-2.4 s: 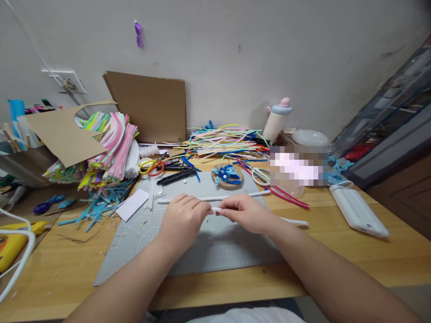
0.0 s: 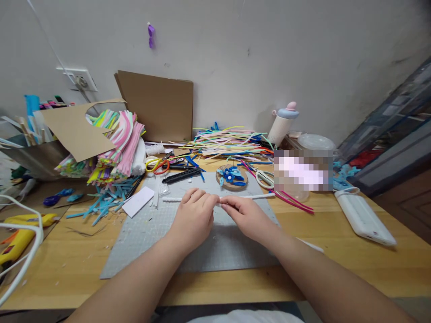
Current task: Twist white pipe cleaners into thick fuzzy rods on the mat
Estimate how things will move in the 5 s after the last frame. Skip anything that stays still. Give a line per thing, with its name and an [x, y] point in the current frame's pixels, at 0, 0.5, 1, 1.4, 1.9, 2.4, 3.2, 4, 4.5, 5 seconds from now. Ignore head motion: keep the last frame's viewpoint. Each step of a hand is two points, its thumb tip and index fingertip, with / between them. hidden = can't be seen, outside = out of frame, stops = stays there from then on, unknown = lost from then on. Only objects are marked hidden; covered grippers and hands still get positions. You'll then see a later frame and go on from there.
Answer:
thick white fuzzy rod: [264, 224] [274, 222] [262, 210] [279, 218] [278, 195] [265, 210] [269, 201] [294, 202] [283, 192] [261, 206]
left hand: [210, 209]/[219, 205] [217, 210]/[219, 210] [209, 205]/[209, 205] [220, 213]/[217, 219] [213, 208]/[212, 209] [221, 212]/[217, 216] [209, 202]/[208, 203] [214, 209]/[217, 209] [215, 214]/[214, 217] [220, 209]/[217, 214]
right hand: [223, 205]/[216, 208] [228, 201]/[220, 197] [225, 223]/[217, 228] [234, 198]/[226, 192] [229, 216]/[227, 221] [229, 203]/[227, 202] [228, 227]/[224, 231] [233, 201]/[226, 200] [226, 218]/[227, 222] [230, 209]/[224, 210]

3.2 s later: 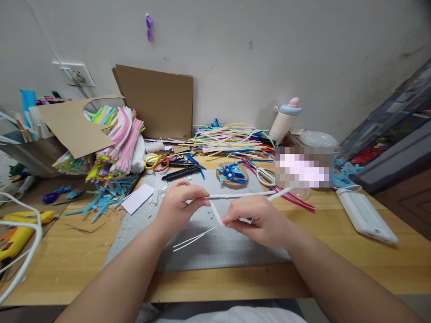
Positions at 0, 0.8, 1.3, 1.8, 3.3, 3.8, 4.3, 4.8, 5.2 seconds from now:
thick white fuzzy rod: [271, 198] [297, 200] [286, 189] [262, 204] [300, 197] [258, 202] [296, 189] [252, 202] [292, 199]
left hand: [209, 200]/[208, 200] [215, 207]/[218, 207] [216, 212]/[214, 215] [220, 206]/[218, 212] [219, 210]/[215, 215] [215, 203]/[214, 207] [219, 211]/[217, 214] [215, 203]/[214, 208] [222, 211]/[218, 222]
right hand: [229, 225]/[225, 229] [234, 198]/[227, 197] [227, 215]/[228, 220] [231, 207]/[224, 207] [236, 199]/[223, 196] [232, 207]/[221, 207] [235, 201]/[221, 200] [231, 207]/[221, 209] [235, 200]/[221, 195]

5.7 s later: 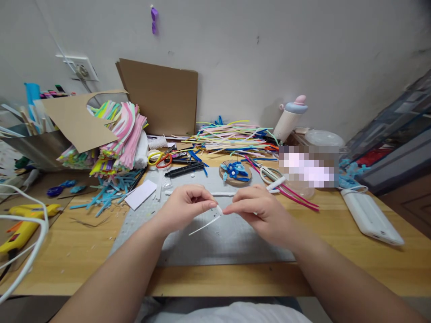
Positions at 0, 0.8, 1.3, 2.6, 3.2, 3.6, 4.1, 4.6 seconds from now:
thick white fuzzy rod: [259, 196] [307, 204] [279, 202] [287, 195] [260, 194] [252, 190] [269, 194] [271, 212]
right hand: [237, 208]/[223, 215] [241, 203]/[224, 198] [236, 211]/[221, 213] [235, 202]/[221, 202] [236, 202]/[221, 202] [236, 197]/[230, 189] [230, 203]/[225, 200] [228, 207]/[217, 207]

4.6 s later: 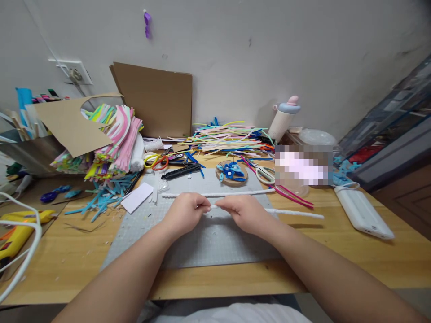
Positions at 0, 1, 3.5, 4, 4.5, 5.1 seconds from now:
thick white fuzzy rod: [265, 211] [262, 204] [257, 214] [247, 218] [197, 225] [187, 230]
left hand: [209, 208]/[212, 211] [209, 207]/[207, 210] [206, 210]/[206, 214] [203, 209]/[203, 206] [156, 204]/[154, 209] [148, 209]/[147, 214]
right hand: [224, 207]/[213, 207] [224, 206]/[225, 210] unknown

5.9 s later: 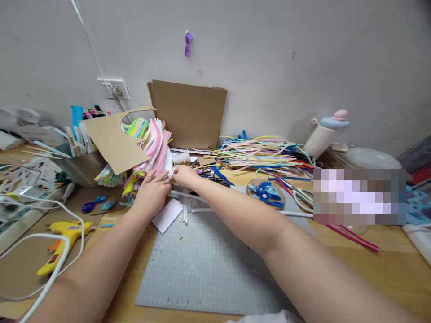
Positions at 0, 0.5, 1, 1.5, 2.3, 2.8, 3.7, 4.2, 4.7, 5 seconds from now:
thick white fuzzy rod: [226, 204] [230, 204] [254, 248] outside [330, 276] [297, 167] [285, 183] [292, 181] [305, 181] [331, 192]
white pipe cleaner: hidden [189, 195] [304, 192] [275, 223] hidden hidden [334, 254] [345, 257] [337, 248] [329, 248]
white pipe cleaner: hidden [187, 196] [308, 196] [264, 218] [270, 221] stops
left hand: [168, 189]/[171, 194] [168, 189]/[172, 194] [173, 218]/[176, 220] [217, 278]/[221, 291] [239, 258]/[239, 268] [269, 244]/[268, 248] [267, 243]/[269, 247] [269, 243]/[268, 251] [263, 240]/[260, 249] [259, 240]/[260, 247]
right hand: [172, 179]/[174, 174] [210, 208]/[218, 218] [380, 225]/[360, 238] [324, 229]/[320, 238] unknown

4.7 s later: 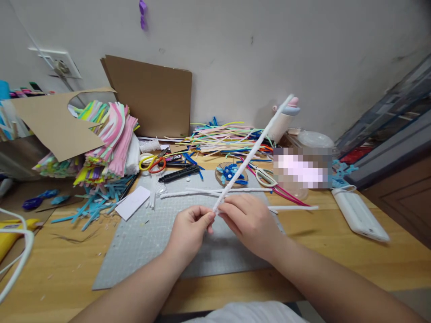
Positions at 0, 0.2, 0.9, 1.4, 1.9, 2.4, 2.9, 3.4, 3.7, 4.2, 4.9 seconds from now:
thick white fuzzy rod: [251, 156] [269, 163] [299, 208] [275, 117] [181, 98] [296, 120] [270, 163] [272, 272] [259, 290] [265, 301] [259, 312]
white pipe cleaner: [271, 208] [264, 209] [228, 179] [208, 184] [245, 183] [257, 194] [268, 233] [301, 225] [285, 258] [295, 270] [230, 200]
left hand: [217, 212]/[214, 220] [213, 213]/[214, 218] [215, 226]/[221, 229] [211, 211]/[210, 219] [195, 199]/[198, 208] [199, 205]/[200, 211] [200, 217]/[208, 213] [211, 234]/[220, 228] [217, 238]/[224, 239] [222, 243]/[228, 241] [226, 252]/[238, 258]
right hand: [224, 214]/[221, 214] [229, 219]/[224, 218] [223, 208]/[221, 216] [226, 209]/[210, 202] [208, 204]/[204, 202] [213, 213]/[208, 211] [208, 225]/[202, 224] [223, 220]/[228, 231] [227, 237]/[237, 245] [230, 240]/[234, 246] [229, 205]/[232, 211]

